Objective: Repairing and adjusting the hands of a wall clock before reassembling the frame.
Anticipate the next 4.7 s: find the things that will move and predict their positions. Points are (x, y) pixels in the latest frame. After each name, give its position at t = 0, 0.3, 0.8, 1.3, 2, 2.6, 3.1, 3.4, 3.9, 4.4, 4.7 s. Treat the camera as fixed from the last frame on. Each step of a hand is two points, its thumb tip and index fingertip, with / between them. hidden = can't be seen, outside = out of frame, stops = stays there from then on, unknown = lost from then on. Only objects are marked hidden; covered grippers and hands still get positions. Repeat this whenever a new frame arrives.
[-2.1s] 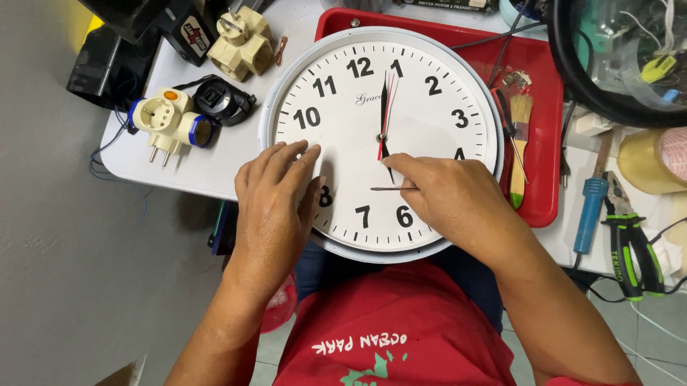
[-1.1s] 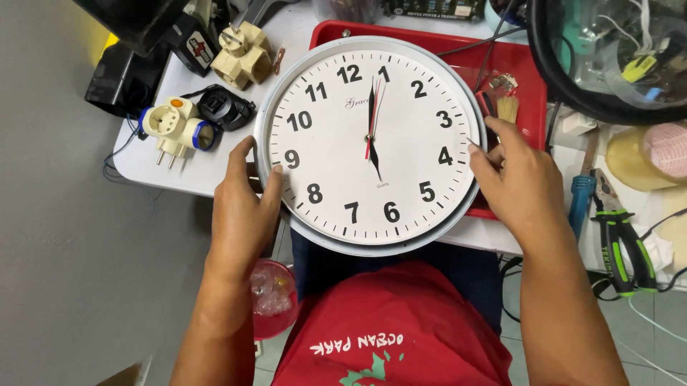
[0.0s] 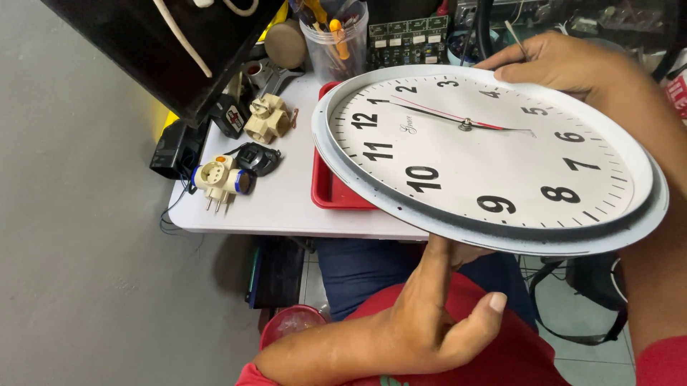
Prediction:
round white wall clock: (485, 157) (489, 162) (491, 166) (490, 167) (437, 166) (424, 160) (422, 158) (421, 157) (418, 157) (420, 159) (424, 162)
thin screwdriver with red handle: (521, 47) (514, 48) (512, 54) (515, 55) (513, 53) (518, 131) (518, 134) (514, 138) (511, 146) (502, 138) (505, 128)
left hand: (495, 299)/(469, 211) (503, 306)/(490, 217) (510, 311)/(499, 225) (509, 314)/(493, 227) (410, 249)/(421, 210) (416, 242)/(422, 190) (416, 242)/(422, 190) (416, 241)/(420, 188) (417, 240)/(423, 189) (415, 238)/(419, 188) (418, 241)/(425, 190)
right hand: (494, 77)/(478, 73) (489, 81)/(471, 77) (489, 83)/(470, 81) (491, 84)/(473, 80) (498, 74)/(482, 57) (513, 133)/(479, 131) (512, 134)/(475, 134) (509, 139)/(475, 138) (506, 146)/(468, 144) (475, 147)/(464, 141) (478, 139)/(470, 134)

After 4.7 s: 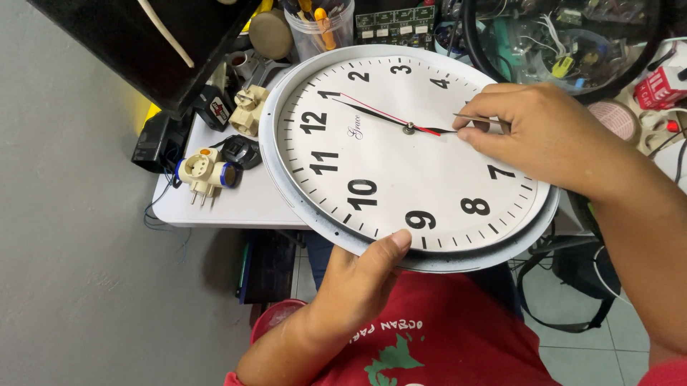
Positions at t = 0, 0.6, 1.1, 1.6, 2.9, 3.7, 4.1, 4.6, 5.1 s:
round white wall clock: (410, 155) (362, 153) (372, 159) (390, 155) (400, 153) stops
thin screwdriver with red handle: (492, 121) (440, 141) (410, 148) (409, 146) (414, 147) (412, 148) (412, 147) (424, 133) (429, 155)
left hand: (404, 236)/(412, 185) (291, 178)/(308, 173) (294, 161)/(291, 165) (307, 152)/(292, 144) (376, 175)/(394, 151) (375, 175)/(393, 150) (375, 174)/(394, 150) (364, 136)/(382, 114) (368, 116)/(388, 106)
right hand: (465, 132)/(458, 127) (435, 150)/(428, 136) (403, 150)/(413, 142) (422, 152)/(415, 149) (430, 150)/(413, 142) (429, 150)/(412, 143) (429, 149)/(412, 143) (443, 137)/(435, 139) (445, 159)/(441, 162)

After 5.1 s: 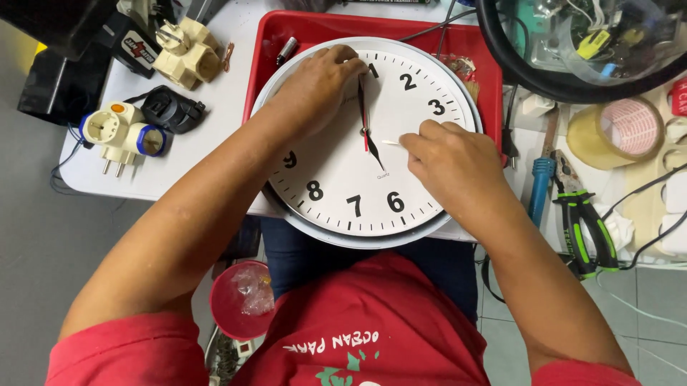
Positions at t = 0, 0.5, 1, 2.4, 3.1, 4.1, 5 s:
thin screwdriver with red handle: (403, 145) (402, 150) (401, 157) (379, 131) stops
left hand: (338, 81)/(365, 70) (321, 81)/(347, 70) (311, 82)/(342, 64) (345, 145)/(363, 134) stops
right hand: (421, 152)/(415, 155) (422, 157)/(412, 157) (422, 163)/(418, 171) (402, 141)/(380, 124) stops

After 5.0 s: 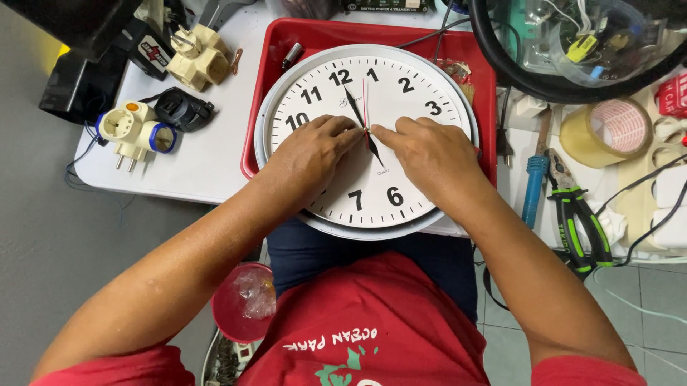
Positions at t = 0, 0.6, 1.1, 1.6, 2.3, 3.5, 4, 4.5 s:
thin screwdriver with red handle: (375, 132) (400, 135) (403, 164) (391, 180) (389, 182) (389, 103) (393, 107) (392, 109)
left hand: (345, 141)/(362, 135) (339, 145)/(348, 138) (335, 134)/(345, 117) (331, 127)/(344, 105) (333, 130)/(342, 111) (352, 169)/(368, 149) (349, 171)/(363, 149) (348, 172)/(368, 147)
right hand: (401, 143)/(376, 127) (419, 141)/(402, 132) (415, 170)/(410, 166) (397, 177)/(389, 174) (397, 179)/(389, 176) (397, 110)/(372, 106) (401, 114)/(379, 112) (400, 116)/(379, 114)

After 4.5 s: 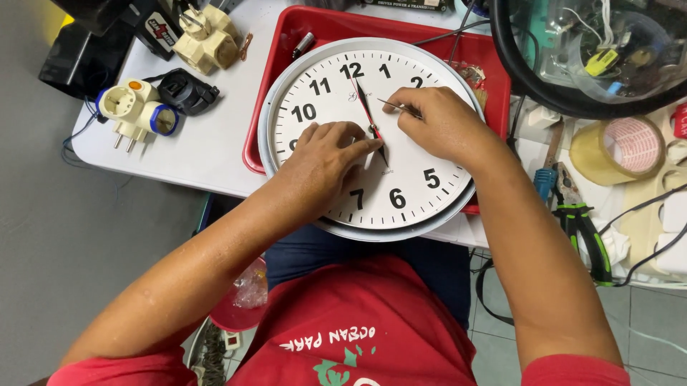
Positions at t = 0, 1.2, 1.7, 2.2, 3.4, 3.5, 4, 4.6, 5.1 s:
round white wall clock: (372, 137) (426, 170) (409, 205) (426, 205) (389, 193) (374, 185) (368, 166) (361, 163) (362, 162)
thin screwdriver with red handle: (404, 108) (463, 323) (558, 277) hidden hidden hidden hidden (399, 141) (395, 155)
left hand: (353, 169)/(376, 145) (315, 235)/(318, 185) (263, 165)/(261, 145) (290, 185)/(283, 178) (278, 207)/(249, 144) (273, 200)/(301, 185) (280, 188)/(294, 168) (284, 189)/(294, 181) (287, 190)/(297, 182)
right hand: (411, 116)/(390, 113) (468, 276)/(447, 269) (521, 273)/(535, 234) (519, 240)/(537, 218) (481, 244)/(486, 220) (461, 237)/(463, 221) (460, 208)/(449, 194) (384, 147)/(375, 149) (381, 154)/(376, 155)

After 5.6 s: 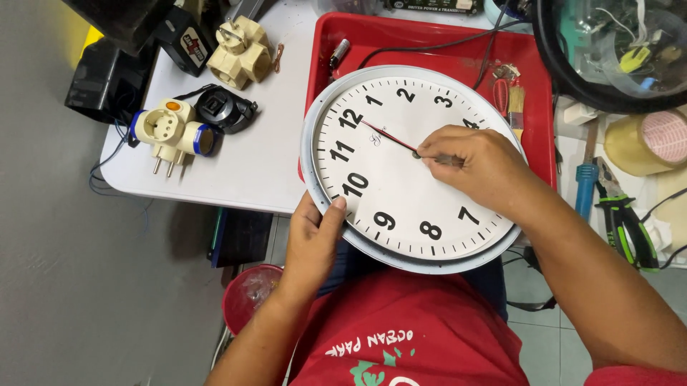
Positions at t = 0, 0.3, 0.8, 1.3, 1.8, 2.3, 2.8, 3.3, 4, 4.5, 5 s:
thin screwdriver with red handle: (447, 160) (446, 161) (448, 155) (476, 169) (479, 170) (479, 169) (480, 169) (478, 173) (431, 101) (474, 122) (482, 122)
right hand: (431, 158)/(426, 162) (430, 160)/(425, 164) (434, 153)/(425, 156) (458, 162)/(444, 152) (469, 169)/(446, 159) (470, 167)/(447, 159) (472, 166)/(448, 158) (467, 168)/(442, 165) (434, 98)/(409, 103) (477, 120)/(452, 121) (488, 120)/(457, 119)

